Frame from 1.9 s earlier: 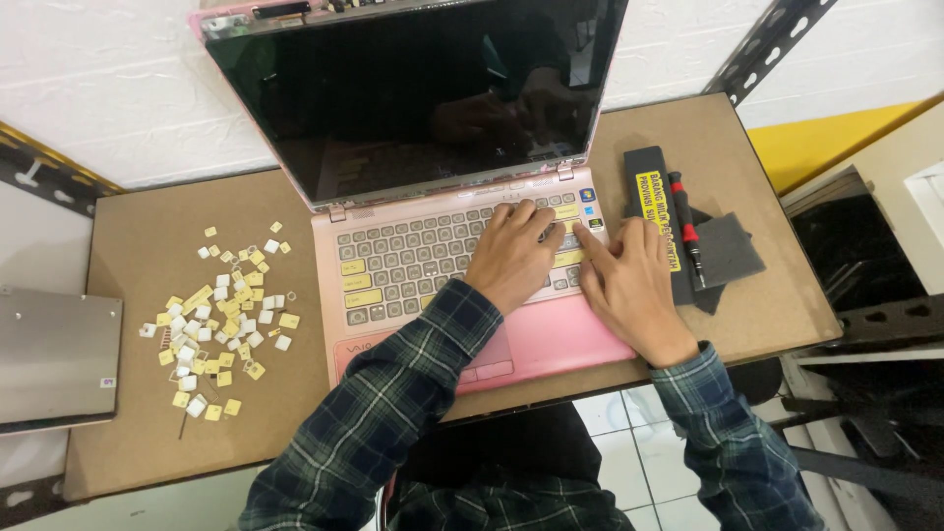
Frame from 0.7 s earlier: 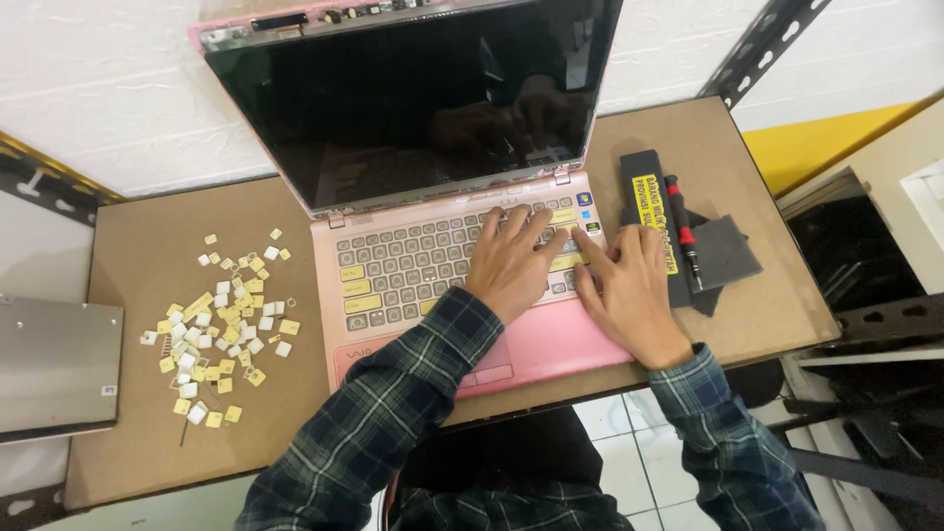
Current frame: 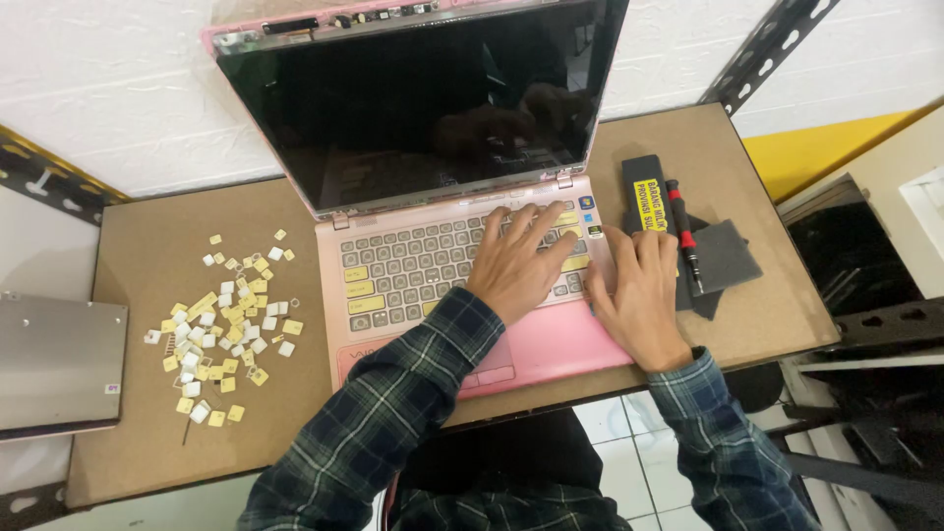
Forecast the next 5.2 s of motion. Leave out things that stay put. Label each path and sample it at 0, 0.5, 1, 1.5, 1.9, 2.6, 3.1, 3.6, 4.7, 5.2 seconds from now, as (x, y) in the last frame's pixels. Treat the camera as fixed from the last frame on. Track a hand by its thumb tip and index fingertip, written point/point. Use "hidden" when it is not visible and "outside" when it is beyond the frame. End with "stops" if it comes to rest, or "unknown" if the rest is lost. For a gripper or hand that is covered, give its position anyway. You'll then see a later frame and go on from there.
long yellow keycap: (201, 307) (201, 307) (201, 307) (201, 307) (201, 307) hidden hidden hidden hidden (172, 303)
left hand: (559, 254)/(570, 241) (558, 273)/(568, 271) (584, 274)/(584, 211) (575, 267)/(577, 205) (577, 270)/(581, 212) (228, 297)/(234, 277) (240, 297)/(234, 296) (235, 300)/(242, 292) (189, 315)/(191, 306) (194, 299)/(193, 295)
right hand: (595, 265)/(606, 227) (602, 262)/(615, 231) (596, 268)/(601, 227) (567, 281)/(586, 211) (573, 286)/(594, 219) (574, 286)/(581, 239) (581, 280)/(581, 243) (582, 281)/(579, 249) stops

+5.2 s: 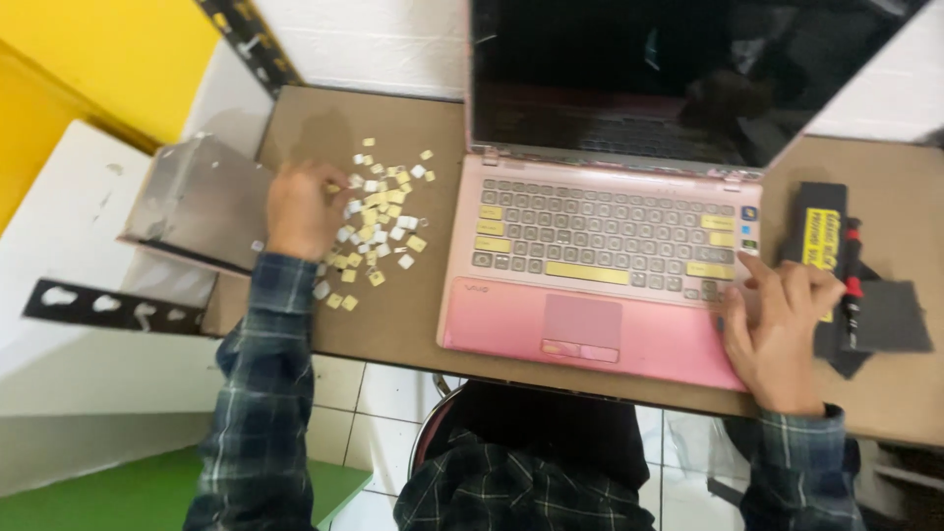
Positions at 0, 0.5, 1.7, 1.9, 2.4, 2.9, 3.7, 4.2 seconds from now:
long yellow keycap: (333, 187) (589, 250) (740, 245) stops
left hand: (345, 190)/(347, 186) (564, 249)/(566, 220) (720, 258)/(728, 242) (707, 264)/(711, 249) (707, 252)/(698, 252) (708, 271)/(707, 264) (690, 277)/(709, 257) (683, 275)/(711, 253)
right hand: (736, 289)/(740, 259) (675, 306)/(670, 268) (745, 249)/(751, 239) (735, 256)/(741, 245) (735, 258)/(735, 248) (715, 287)/(727, 253) (718, 287)/(723, 253) (727, 293)/(725, 252)

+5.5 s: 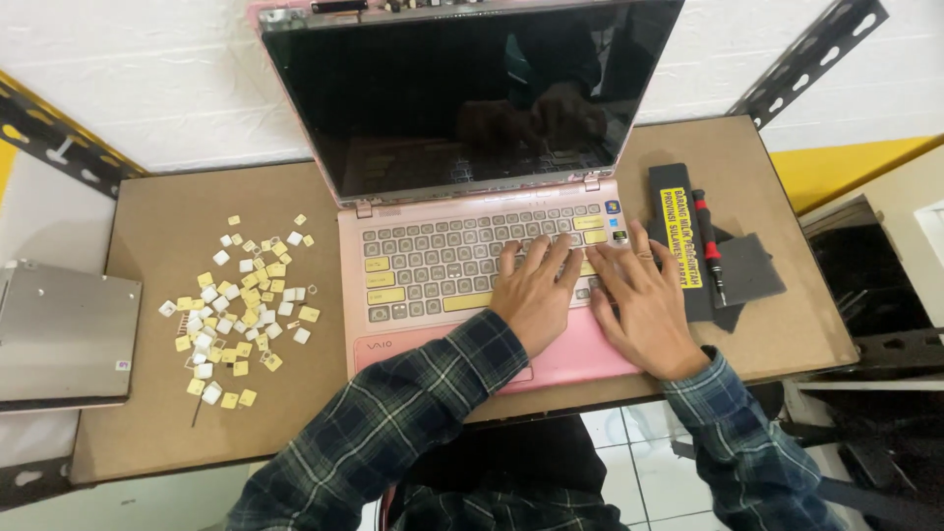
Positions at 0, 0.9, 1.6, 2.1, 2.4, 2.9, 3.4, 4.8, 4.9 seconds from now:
left hand: (562, 284)/(579, 255) (563, 283)/(582, 260) (569, 283)/(582, 259) (568, 287)/(589, 254) (567, 284)/(587, 258) (588, 288)/(589, 256) (584, 268)/(583, 255) (562, 252)/(574, 248) (571, 259)/(585, 256)
right hand: (592, 291)/(587, 253) (602, 288)/(600, 252) (603, 290)/(592, 253) (614, 283)/(609, 256) (611, 282)/(604, 259) (603, 281)/(602, 259) (631, 279)/(628, 254) (610, 302)/(610, 269) (630, 297)/(628, 266)

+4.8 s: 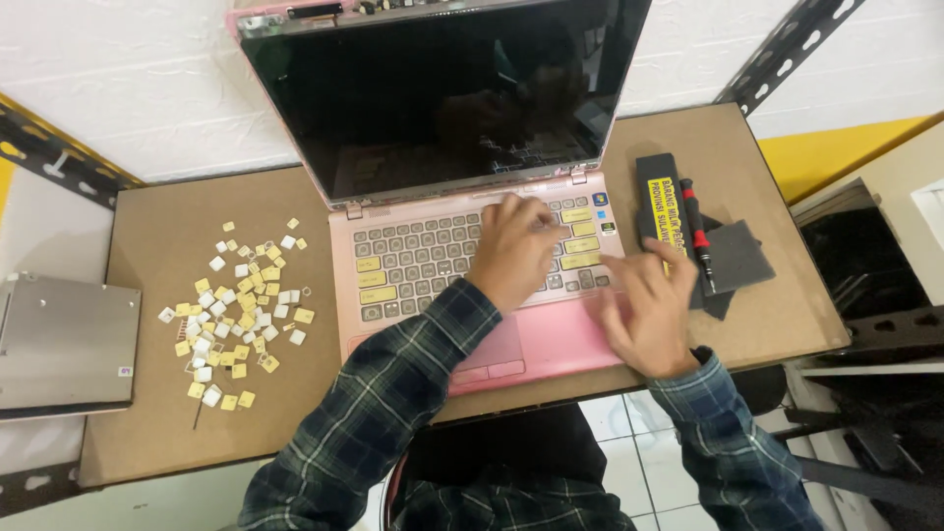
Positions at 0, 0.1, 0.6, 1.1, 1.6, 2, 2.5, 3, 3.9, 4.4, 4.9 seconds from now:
long yellow keycap: (581, 245) (581, 245) (581, 245) (581, 245) (583, 245) (584, 245) (586, 245) (590, 243) (599, 252) (607, 260) (610, 269)
left hand: (550, 244)/(562, 239) (560, 251)/(573, 247) (565, 260)/(573, 251) (568, 251)/(562, 236) (592, 240)/(586, 242) (584, 238)/(578, 241) (576, 245)/(568, 241) (574, 252)/(574, 253) (573, 233)/(560, 240) (591, 262)/(597, 262) (588, 276)/(601, 268)
right hand: (598, 291)/(597, 259) (618, 286)/(615, 256) (619, 279)/(613, 255) (613, 278)/(610, 257) (611, 277)/(609, 259) (608, 278)/(607, 260) (606, 280)/(604, 264) (606, 280)/(604, 264) (617, 273)/(614, 253) (631, 257)/(626, 257) (626, 261)/(631, 266)

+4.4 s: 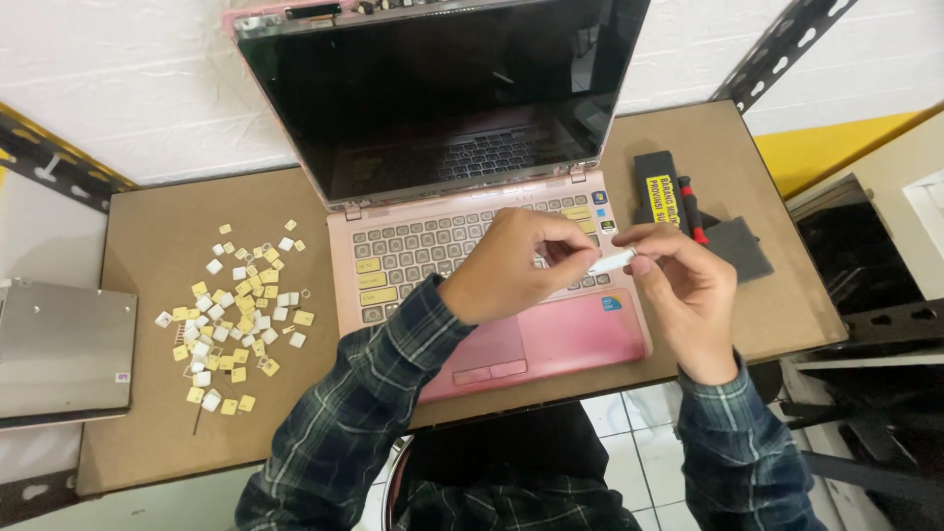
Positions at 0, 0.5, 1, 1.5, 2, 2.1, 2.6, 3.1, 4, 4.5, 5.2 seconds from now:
long yellow keycap: (611, 261) (613, 269) (587, 231) (593, 237) (587, 242) stops
left hand: (594, 262)/(600, 262) (592, 277)/(605, 269) (573, 241)/(577, 231) (586, 244)/(593, 228) (574, 245)/(580, 235) (573, 245)/(578, 240) (573, 248)/(573, 245) (578, 244)/(571, 246) (559, 266)/(571, 249) stops
right hand: (634, 257)/(628, 257) (628, 261)/(634, 266) (620, 235)/(623, 215) (610, 239)/(601, 226) (603, 237)/(602, 218) (601, 236)/(600, 224) (598, 243)/(596, 235) (596, 263)/(590, 245) (604, 270)/(592, 247) stops

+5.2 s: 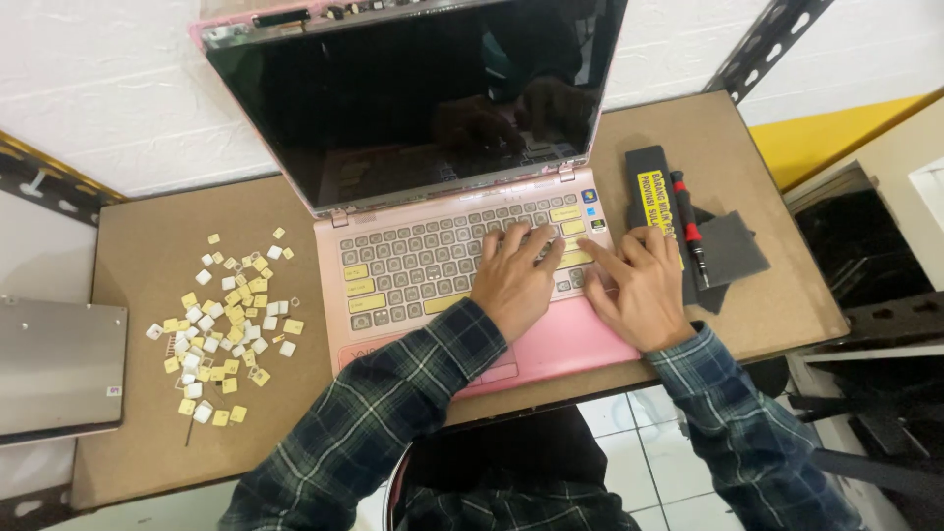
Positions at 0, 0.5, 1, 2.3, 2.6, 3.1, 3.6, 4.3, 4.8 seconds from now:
left hand: (546, 266)/(561, 244) (547, 272)/(556, 248) (545, 267)/(559, 248) (576, 244)/(567, 241) (585, 254)/(577, 257) (585, 255)/(574, 259) (569, 251)/(559, 241) (559, 254)/(555, 244) (564, 245)/(558, 239)
right hand: (590, 272)/(582, 245) (589, 272)/(573, 250) (590, 272)/(580, 247) (601, 264)/(601, 244) (601, 263)/(601, 246) (599, 263)/(597, 247) (590, 263)/(585, 241) (577, 248)/(580, 237) (582, 239)/(591, 221)

